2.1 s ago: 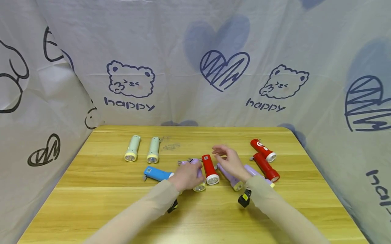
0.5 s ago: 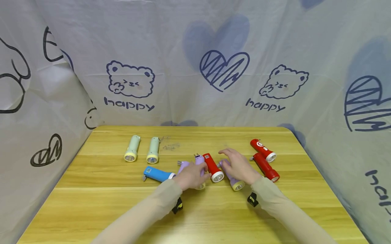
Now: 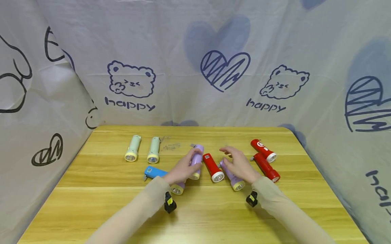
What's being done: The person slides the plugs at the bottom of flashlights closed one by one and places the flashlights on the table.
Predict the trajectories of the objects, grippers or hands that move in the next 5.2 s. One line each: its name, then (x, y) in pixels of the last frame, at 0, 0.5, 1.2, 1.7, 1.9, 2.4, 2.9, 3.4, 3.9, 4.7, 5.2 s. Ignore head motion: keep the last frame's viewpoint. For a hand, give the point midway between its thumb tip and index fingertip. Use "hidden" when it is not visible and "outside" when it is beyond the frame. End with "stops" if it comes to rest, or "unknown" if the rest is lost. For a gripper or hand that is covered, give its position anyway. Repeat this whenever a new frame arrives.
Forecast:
purple flashlight with yellow rim: (197, 162) (194, 156) (189, 155) (187, 153) (187, 153) (187, 152) stops
left hand: (201, 156) (195, 153) (191, 148) stops
right hand: (219, 152) (217, 149) (210, 144) (207, 141) (205, 141) (200, 143) stops

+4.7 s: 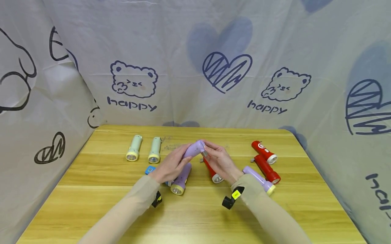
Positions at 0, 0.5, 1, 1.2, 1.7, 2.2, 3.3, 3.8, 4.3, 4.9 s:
purple flashlight with yellow rim: (191, 152) (191, 152) (192, 154) (192, 153) (191, 153) (191, 154) (192, 154) (193, 153) (192, 147) (185, 138)
left hand: (192, 149) (193, 149) (193, 150) (194, 150) (192, 149) (193, 150) (194, 151) (194, 152) (194, 147) (187, 137)

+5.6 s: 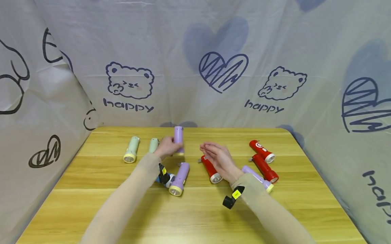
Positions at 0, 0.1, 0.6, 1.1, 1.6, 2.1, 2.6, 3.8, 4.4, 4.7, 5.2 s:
purple flashlight with yellow rim: (178, 140) (179, 141) (178, 149) (179, 152) (178, 153) stops
left hand: (180, 143) (180, 143) (178, 150) (180, 152) (179, 153) (179, 156) (179, 155) (181, 144) (187, 154) (187, 157) (188, 160)
right hand: (203, 143) (203, 143) (202, 144) (202, 145) (202, 147) (201, 147) (203, 148) (204, 148) (204, 157) (204, 160) (202, 162)

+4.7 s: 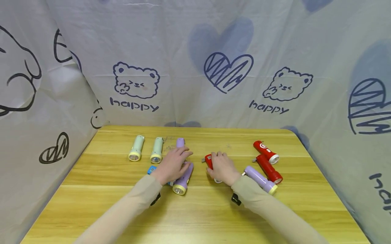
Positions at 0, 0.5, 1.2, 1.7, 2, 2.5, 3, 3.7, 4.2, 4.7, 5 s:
red flashlight with white rim and QR sticker: (214, 167) (213, 168) (211, 171) (213, 172) (215, 170) (214, 165) (213, 160) (213, 157) stops
left hand: (191, 156) (192, 159) (191, 160) (191, 158) (191, 156) (189, 149) (193, 145) (200, 142) (200, 144) stops
right hand: (207, 160) (206, 162) (204, 169) (209, 171) (210, 170) (208, 162) (208, 157) stops

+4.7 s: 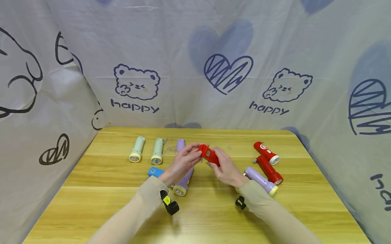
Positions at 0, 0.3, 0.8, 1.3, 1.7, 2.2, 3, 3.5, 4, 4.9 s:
red flashlight with white rim and QR sticker: (211, 157) (211, 157) (211, 157) (211, 158) (210, 158) (210, 159) (209, 161) (207, 161) (206, 158) (206, 162)
right hand: (205, 156) (205, 156) (206, 156) (205, 156) (204, 157) (203, 158) (202, 160) (201, 160) (200, 158) (199, 162)

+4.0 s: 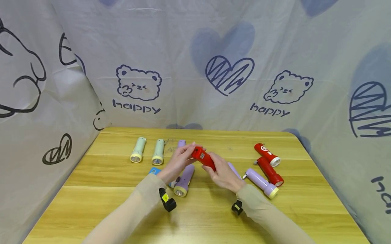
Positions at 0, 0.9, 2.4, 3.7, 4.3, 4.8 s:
red flashlight with white rim and QR sticker: (206, 159) (207, 163) (203, 169) (204, 171) (204, 168) (204, 161)
right hand: (201, 159) (200, 163) (197, 171) (200, 173) (199, 170) (200, 162)

